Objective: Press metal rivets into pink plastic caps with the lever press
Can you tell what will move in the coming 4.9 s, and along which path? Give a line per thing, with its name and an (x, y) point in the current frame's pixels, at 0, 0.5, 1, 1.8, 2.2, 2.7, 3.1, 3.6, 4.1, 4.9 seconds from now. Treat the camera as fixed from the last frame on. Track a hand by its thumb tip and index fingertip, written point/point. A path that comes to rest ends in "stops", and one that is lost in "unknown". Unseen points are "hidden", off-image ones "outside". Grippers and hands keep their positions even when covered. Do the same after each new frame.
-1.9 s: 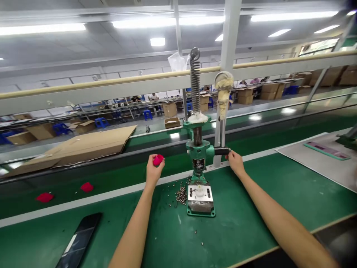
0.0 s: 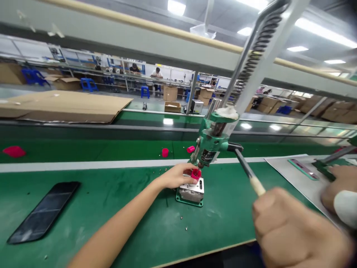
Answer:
pink plastic cap: (196, 174) (202, 179) (185, 180) (141, 160) (123, 152) stops
pink plastic cap: (165, 153) (165, 153) (165, 153) (145, 149) (208, 170) (206, 170) (203, 170) (185, 153) (188, 160) (187, 161)
press lever with taped handle: (228, 148) (220, 176) (228, 152) (243, 104) (245, 102) (249, 102) (249, 103) (250, 108) (252, 106) (254, 105)
left hand: (200, 183)/(201, 175) (203, 180)/(204, 173) (191, 173)/(187, 163) (147, 150)/(147, 147) (199, 175)/(199, 171) (199, 177)/(200, 169) (198, 177)/(199, 169) (171, 147)/(179, 147) (167, 147)/(183, 155) (172, 152)/(184, 156)

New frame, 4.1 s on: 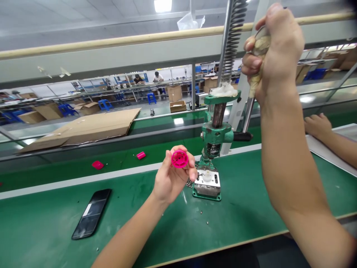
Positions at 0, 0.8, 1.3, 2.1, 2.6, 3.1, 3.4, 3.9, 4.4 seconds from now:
pink plastic cap: (180, 159) (182, 160) (199, 165) (233, 218) (232, 209) (229, 194) (241, 185) (237, 179) (237, 179)
small metal ring insert: hidden hidden hidden hidden hidden (204, 211) (198, 211) (198, 198) (249, 195)
left hand: (169, 148)/(186, 153) (173, 152)/(187, 154) (203, 169)/(204, 162) (241, 231)/(232, 211) (219, 199)/(224, 195) (202, 202)/(207, 195) (198, 207)/(201, 194) (202, 196)/(203, 194) (240, 189)/(248, 197)
right hand: (271, 8)/(262, 27) (275, 5)/(263, 27) (274, 2)/(260, 28) (236, 219)/(228, 209) (229, 198)/(226, 198) (235, 189)/(225, 189) (239, 187)/(238, 178) (240, 188)/(240, 174) (247, 196)/(244, 188)

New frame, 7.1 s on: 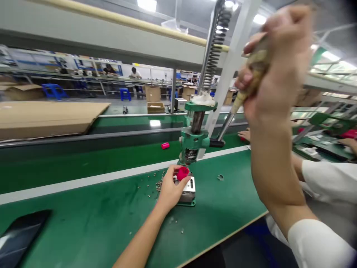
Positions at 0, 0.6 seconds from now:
left hand: (189, 177)/(185, 170) (154, 148)/(148, 144)

